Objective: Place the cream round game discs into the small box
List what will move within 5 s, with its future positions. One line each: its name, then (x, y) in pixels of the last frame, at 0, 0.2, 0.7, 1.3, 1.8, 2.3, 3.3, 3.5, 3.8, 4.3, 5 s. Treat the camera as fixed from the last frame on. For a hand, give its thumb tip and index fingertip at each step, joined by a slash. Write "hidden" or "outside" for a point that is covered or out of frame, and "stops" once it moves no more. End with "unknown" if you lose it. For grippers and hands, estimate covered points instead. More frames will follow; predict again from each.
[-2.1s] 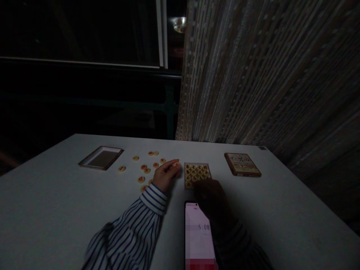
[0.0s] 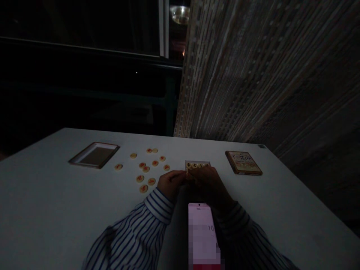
left hand: (187, 175)/(187, 174) (186, 175)/(187, 174) (182, 172)/(182, 173) (181, 172)/(182, 173) (181, 173)/(181, 173) (181, 173)/(181, 173) (178, 169)/(177, 170) (172, 166)/(171, 166) (166, 165)/(164, 162) (168, 173)/(168, 163) (168, 169)/(168, 163)
right hand: (191, 179)/(189, 177) (190, 180)/(191, 179) (192, 183)/(193, 181) (192, 186)/(193, 185) (191, 187)/(192, 185) (191, 187)/(192, 186) (191, 186)/(193, 186) (192, 184)/(193, 185) (193, 183)/(193, 184) stops

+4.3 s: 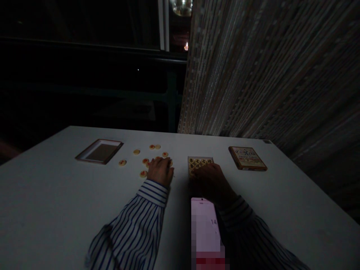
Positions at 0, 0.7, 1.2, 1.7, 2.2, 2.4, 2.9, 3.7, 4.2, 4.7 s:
cream round game disc: (171, 164) (172, 163) (172, 161) (179, 165) (179, 166) (180, 166) (184, 169) (187, 171) (190, 173) (191, 172)
left hand: (171, 169)/(170, 159) (171, 165)/(171, 159) (174, 163)/(171, 153) (183, 168)/(179, 160) (184, 169)/(180, 160) (184, 169)/(180, 160) (187, 172)/(184, 164) (190, 175)/(188, 169) (190, 179)/(191, 171) (188, 174)/(188, 173)

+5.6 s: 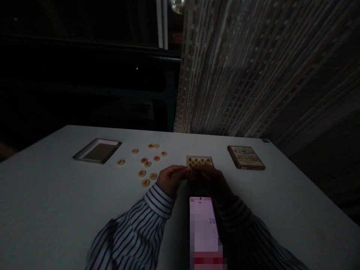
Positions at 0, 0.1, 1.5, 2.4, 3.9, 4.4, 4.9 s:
left hand: (187, 170)/(187, 169) (187, 170)/(186, 169) (181, 169)/(180, 166) (180, 170)/(181, 167) (180, 170)/(181, 169) (181, 171)/(182, 169) (162, 172)/(164, 167)
right hand: (194, 173)/(190, 173) (192, 174)/(189, 173) (194, 169)/(192, 165) (193, 169)/(195, 170) (198, 160)/(195, 159) (197, 161)/(194, 160) (191, 162)/(187, 160)

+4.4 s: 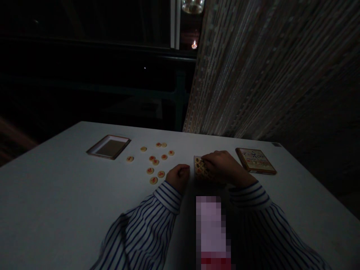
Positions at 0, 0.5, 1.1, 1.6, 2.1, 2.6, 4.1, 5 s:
cream round game disc: (154, 181) (154, 181) (154, 181) (153, 179) (153, 175) (156, 173) (199, 160) (201, 162)
left hand: (188, 170)/(190, 169) (171, 170)/(173, 166) (154, 185)/(154, 177) (153, 182)/(154, 175) (154, 179)/(152, 171) (157, 177)/(154, 169) (199, 163)/(196, 156) (201, 164)/(194, 158)
right hand: (206, 162)/(202, 161) (200, 162)/(195, 160) (173, 187)/(174, 186) (175, 190)/(172, 187) (178, 186)/(174, 182) (183, 179)/(180, 175) (213, 156)/(208, 156) (206, 160)/(200, 160)

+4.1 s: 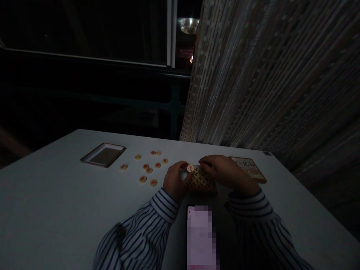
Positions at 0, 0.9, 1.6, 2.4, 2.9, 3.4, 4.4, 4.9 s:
cream round game disc: (190, 168) (192, 170) (190, 170) (188, 169) (187, 168) (195, 167) (199, 177) (198, 178)
left hand: (190, 171)/(187, 165) (192, 172)/(185, 167) (189, 170)/(183, 167) (186, 169)/(181, 167) (186, 168)/(180, 167) (184, 168)/(179, 168) (185, 171)/(182, 171) (185, 172)/(182, 171)
right hand: (203, 165)/(198, 164) (197, 168)/(191, 169) (193, 167)/(187, 169) (190, 171)/(185, 168) (188, 171)/(185, 167) (197, 171)/(195, 168) (202, 179)/(200, 179) (203, 179)/(200, 180)

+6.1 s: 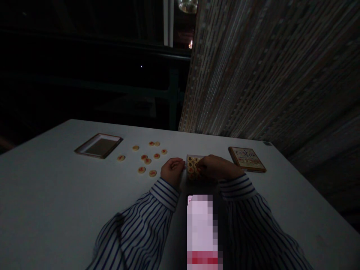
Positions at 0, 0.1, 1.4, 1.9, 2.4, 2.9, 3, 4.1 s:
cream round game disc: (152, 173) (152, 173) (152, 173) (152, 173) (153, 173) (154, 173) (154, 173) (155, 166)
left hand: (184, 162)/(182, 161) (184, 162)/(182, 161) (185, 163)/(182, 162) (186, 163)/(185, 162) (159, 161)/(159, 159) (154, 174)/(158, 164) (153, 174)/(157, 164) (156, 168)/(156, 159)
right hand: (203, 169)/(201, 171) (203, 169)/(201, 171) (206, 162)/(204, 163) (204, 154)/(202, 156) (197, 157)/(196, 159) (191, 162)/(193, 166) stops

